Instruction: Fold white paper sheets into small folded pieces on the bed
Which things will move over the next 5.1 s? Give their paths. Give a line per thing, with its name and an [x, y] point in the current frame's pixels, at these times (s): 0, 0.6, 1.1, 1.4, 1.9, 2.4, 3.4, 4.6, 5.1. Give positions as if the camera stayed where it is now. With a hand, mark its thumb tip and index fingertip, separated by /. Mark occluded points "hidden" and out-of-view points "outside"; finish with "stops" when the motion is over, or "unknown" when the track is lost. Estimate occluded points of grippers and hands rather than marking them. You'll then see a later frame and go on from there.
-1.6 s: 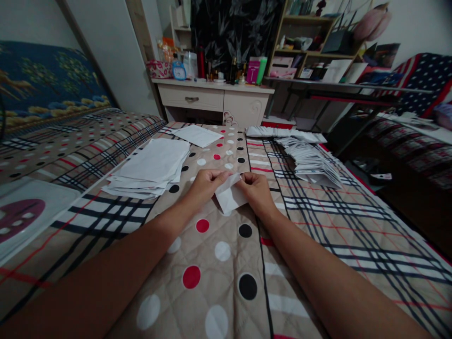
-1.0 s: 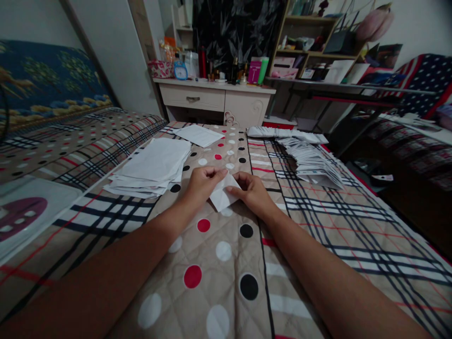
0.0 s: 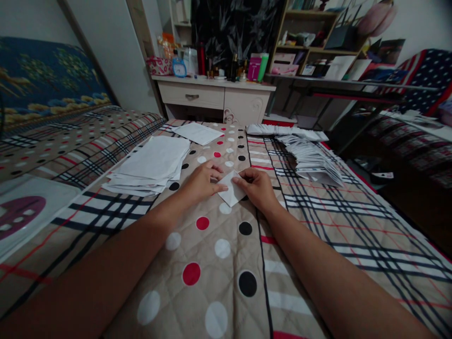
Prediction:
small folded white paper: [232, 189] [231, 195] [231, 198] [231, 198] [230, 200] [227, 186] [227, 186] [228, 185] [228, 179]
left hand: [228, 188]/[225, 186] [222, 190]/[227, 191] [220, 192]/[227, 195] [220, 193]/[228, 196] [220, 195]/[228, 199] [230, 200]/[224, 183] [231, 190]/[225, 186] [218, 191]/[223, 191] [224, 182]/[220, 182]
right hand: [233, 179]/[237, 181] [241, 193]/[233, 193] [242, 195]/[232, 197] [241, 195]/[232, 198] [241, 196]/[233, 200] [233, 194]/[234, 181] [231, 187]/[237, 189] [241, 192]/[237, 191] [235, 181]/[237, 185]

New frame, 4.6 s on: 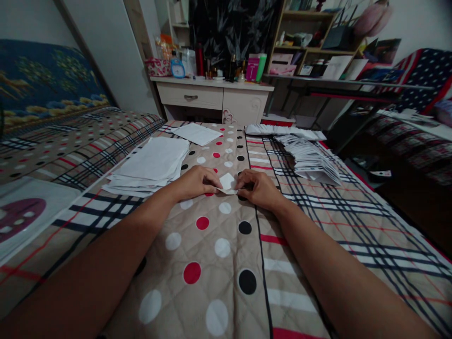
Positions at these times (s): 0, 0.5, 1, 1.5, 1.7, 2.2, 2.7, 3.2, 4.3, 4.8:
small folded white paper: [227, 186] [227, 179] [226, 180] [231, 183] [233, 182] [232, 174] [233, 168] [221, 166] [229, 166] [225, 167]
left hand: [218, 191]/[223, 191] [223, 182]/[219, 182] [225, 186]/[219, 180] [233, 187]/[225, 187] [233, 187]/[228, 195] [230, 182]/[225, 181] [224, 170]/[219, 181] [240, 175]/[232, 182] [232, 174]/[228, 156] [227, 175]/[224, 159]
right hand: [240, 192]/[236, 191] [235, 181]/[237, 185] [234, 183]/[238, 184] [231, 177]/[233, 180] [236, 174]/[236, 178] [232, 178]/[233, 177] [240, 170]/[246, 183] [233, 166]/[235, 185] [240, 166]/[246, 184] [235, 168]/[240, 186]

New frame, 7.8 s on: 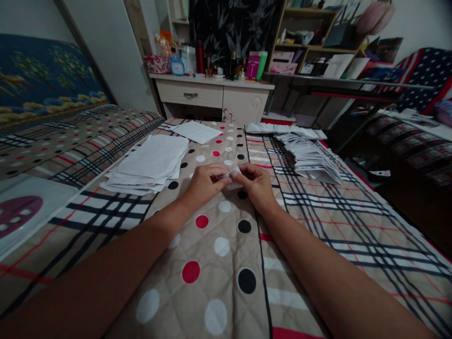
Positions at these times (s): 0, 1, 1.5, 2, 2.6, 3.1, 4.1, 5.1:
left hand: [235, 179]/[232, 182] [231, 169]/[223, 177] [235, 173]/[228, 181] [226, 174]/[219, 186] [230, 171]/[227, 175] [228, 169]/[229, 168] [222, 174]/[224, 175] [222, 178]/[222, 180]
right hand: [231, 173]/[233, 174] [232, 172]/[238, 181] [231, 172]/[236, 185] [231, 172]/[237, 185] [233, 170]/[230, 170] [232, 173]/[229, 172] [251, 169]/[246, 169] [234, 181]/[235, 171]

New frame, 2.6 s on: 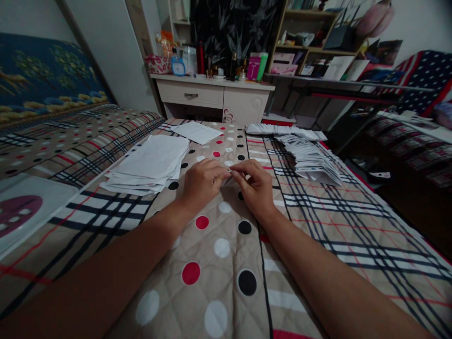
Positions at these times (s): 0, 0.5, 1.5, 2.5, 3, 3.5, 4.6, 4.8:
small folded white paper: [230, 173] [229, 173] [237, 174] [232, 177] [228, 182] [228, 186] [226, 184] [229, 178]
left hand: [231, 172]/[228, 175] [229, 169]/[230, 169] [223, 175]/[224, 175] [222, 178]/[222, 181] [227, 180]/[226, 180] [224, 180]/[212, 186] [215, 178]/[211, 186] [216, 171]/[215, 171]
right hand: [234, 171]/[230, 170] [233, 174]/[229, 173] [252, 170]/[246, 170] [234, 182]/[236, 172] [231, 182]/[231, 181] [239, 179]/[242, 179] [245, 183]/[244, 177] [250, 176]/[246, 175]

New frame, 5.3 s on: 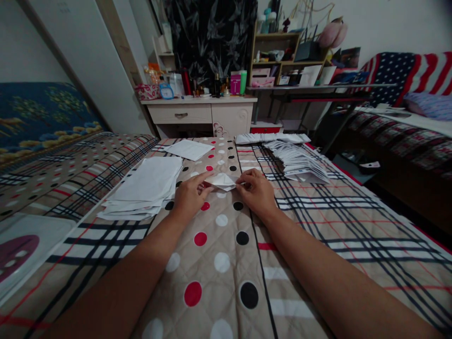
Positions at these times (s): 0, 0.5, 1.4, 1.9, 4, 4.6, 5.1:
small folded white paper: [222, 182] [226, 186] [267, 196] [301, 175] hidden hidden hidden
left hand: [211, 189]/[215, 175] [215, 190]/[220, 182] [210, 188]/[213, 181] [211, 189]/[215, 188] unknown
right hand: [239, 185]/[236, 185] [236, 189]/[232, 186] [286, 199]/[279, 200] [315, 180]/[315, 185] [230, 192]/[224, 188] [223, 201]/[222, 192] [213, 226]/[213, 197]

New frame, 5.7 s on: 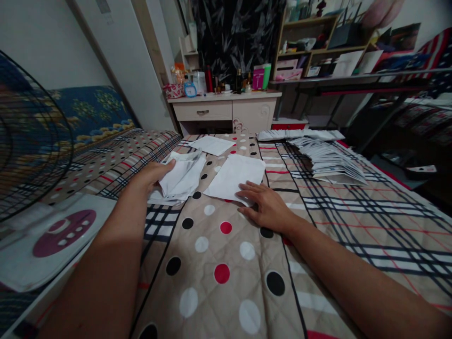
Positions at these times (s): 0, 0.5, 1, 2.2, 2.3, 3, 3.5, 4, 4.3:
white paper sheet: [237, 178] [242, 180] [244, 169] [247, 180] [248, 183] [247, 191] [250, 192] [249, 190] [245, 193]
left hand: [181, 164]/[175, 172] [206, 174]/[206, 165] [236, 179]/[232, 183] [239, 181]/[234, 178] [241, 185]/[235, 180] [236, 176]/[230, 179] [236, 175]/[232, 180] [232, 172]/[226, 172] [230, 174]/[225, 171]
right hand: [241, 210]/[236, 196] [264, 179]/[268, 195] [268, 173]/[267, 174] [259, 182]/[259, 180] [261, 180]/[261, 178] [266, 181]/[266, 175] [272, 172]/[272, 179] [270, 175]/[273, 176] [269, 176]/[271, 174]

